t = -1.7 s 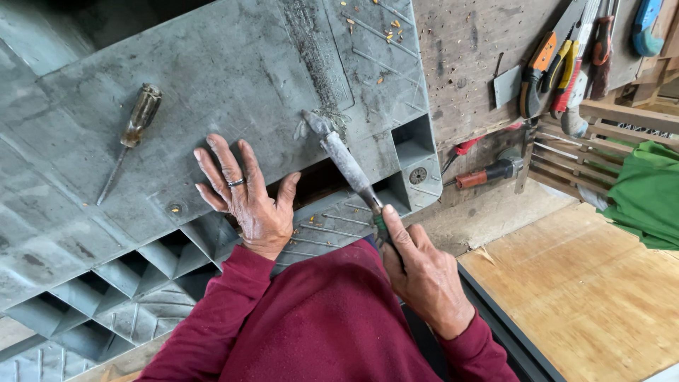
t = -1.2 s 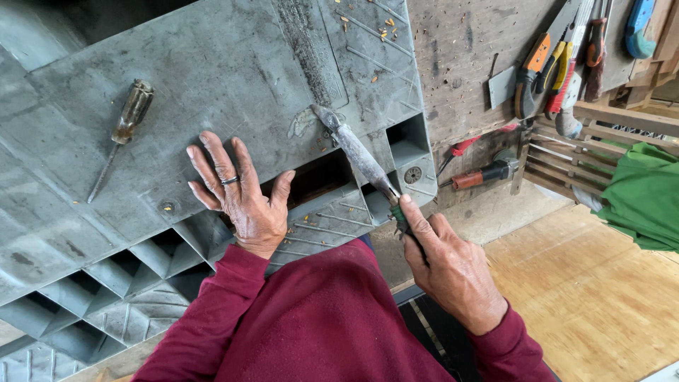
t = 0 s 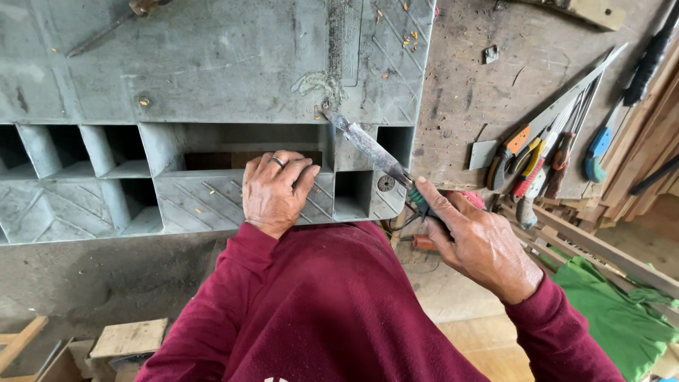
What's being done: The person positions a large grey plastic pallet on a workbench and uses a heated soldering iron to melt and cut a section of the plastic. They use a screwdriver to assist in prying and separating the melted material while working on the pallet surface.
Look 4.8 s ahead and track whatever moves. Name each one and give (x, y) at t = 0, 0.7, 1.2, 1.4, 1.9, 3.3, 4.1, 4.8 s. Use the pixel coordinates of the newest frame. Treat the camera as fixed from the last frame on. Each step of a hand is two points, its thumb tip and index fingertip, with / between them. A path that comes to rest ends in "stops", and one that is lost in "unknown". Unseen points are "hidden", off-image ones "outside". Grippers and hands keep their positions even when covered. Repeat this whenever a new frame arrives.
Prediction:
soldering iron with green handle: (397, 172) (396, 157) (396, 158) (398, 158) (400, 158) (400, 140) (393, 142) (391, 137)
left hand: (316, 170)/(309, 163) (351, 187)/(341, 187) (420, 207)/(427, 217) (422, 199)/(433, 208) (423, 196)/(432, 204) (426, 178)/(428, 190) (419, 179)/(424, 188) (413, 187)/(417, 192)
right hand: (428, 224)/(421, 175) (428, 208)/(420, 159) (431, 211)/(419, 159) (432, 213)/(421, 160) (434, 212)/(423, 158) (435, 195)/(420, 138) (430, 195)/(415, 140) (421, 198)/(417, 141)

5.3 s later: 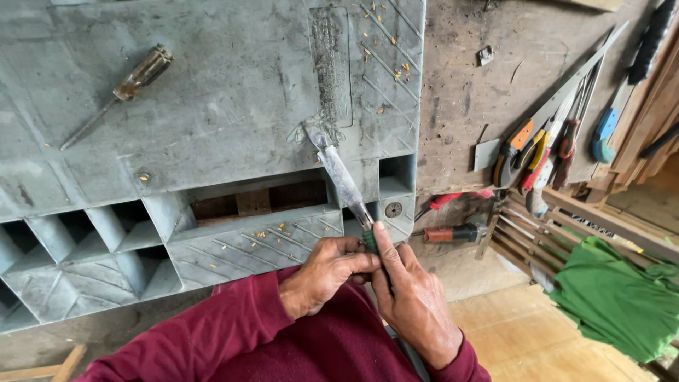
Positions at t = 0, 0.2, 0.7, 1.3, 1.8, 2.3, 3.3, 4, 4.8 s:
soldering iron with green handle: (359, 209) (356, 206) (353, 204) (351, 208) (361, 207) (360, 215) (369, 217) (366, 223) (369, 224)
left hand: (374, 257)/(379, 258) (370, 258)/(372, 260) (364, 259)/(366, 264) (361, 260)/(365, 263) (369, 260)/(370, 262) (369, 265)/(373, 267) (377, 269)/(376, 270) (376, 274)/(379, 276) (379, 275)/(380, 279)
right hand: (375, 271)/(383, 221) (371, 270)/(380, 221) (365, 270)/(374, 222) (364, 272)/(375, 225) (370, 269)/(383, 222) (371, 276)/(385, 230) (378, 278)/(391, 231) (380, 285)/(390, 237) (383, 285)/(391, 237)

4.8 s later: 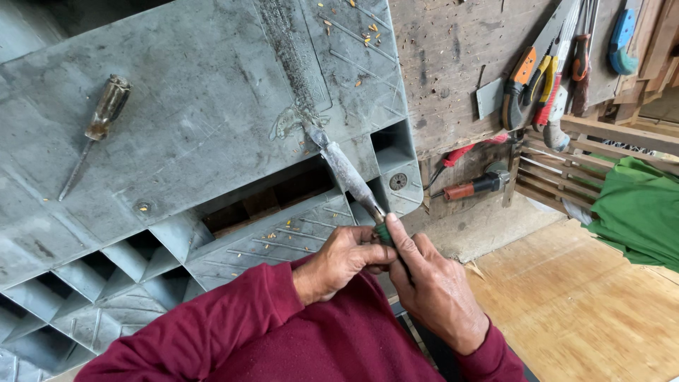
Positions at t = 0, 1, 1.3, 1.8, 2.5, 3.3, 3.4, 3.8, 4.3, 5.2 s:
soldering iron with green handle: (369, 203) (368, 197) (364, 195) (350, 196) (369, 198) (375, 209) (374, 211) (376, 203) (370, 211) (369, 198)
left hand: (391, 252)/(393, 255) (386, 251)/(387, 250) (382, 246)/(382, 246) (376, 244)/(382, 240) (388, 245)/(394, 245) (396, 255)/(397, 259) (395, 254)/(397, 258) (393, 253)/(397, 252) (393, 257)/(397, 257) (391, 244)/(397, 245)
right hand: (395, 263)/(393, 214) (387, 260)/(390, 212) (383, 256)/(387, 208) (380, 255)/(376, 205) (390, 256)/(391, 208) (400, 267)/(400, 219) (400, 267)/(400, 218) (395, 264)/(399, 215) (399, 270)/(398, 219) (396, 257)/(394, 208)

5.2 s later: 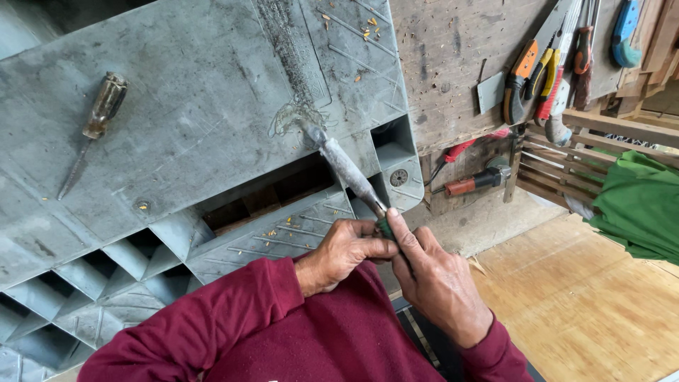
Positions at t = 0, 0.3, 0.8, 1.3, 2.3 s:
left hand: (391, 243)/(397, 244) (391, 239)/(396, 238) (384, 239)/(386, 237) (381, 240)/(382, 239) (391, 232)/(396, 231)
right hand: (396, 256)/(394, 207) (395, 252)/(397, 203) (385, 251)/(389, 200) (383, 252)/(382, 201) (395, 249)/(391, 199)

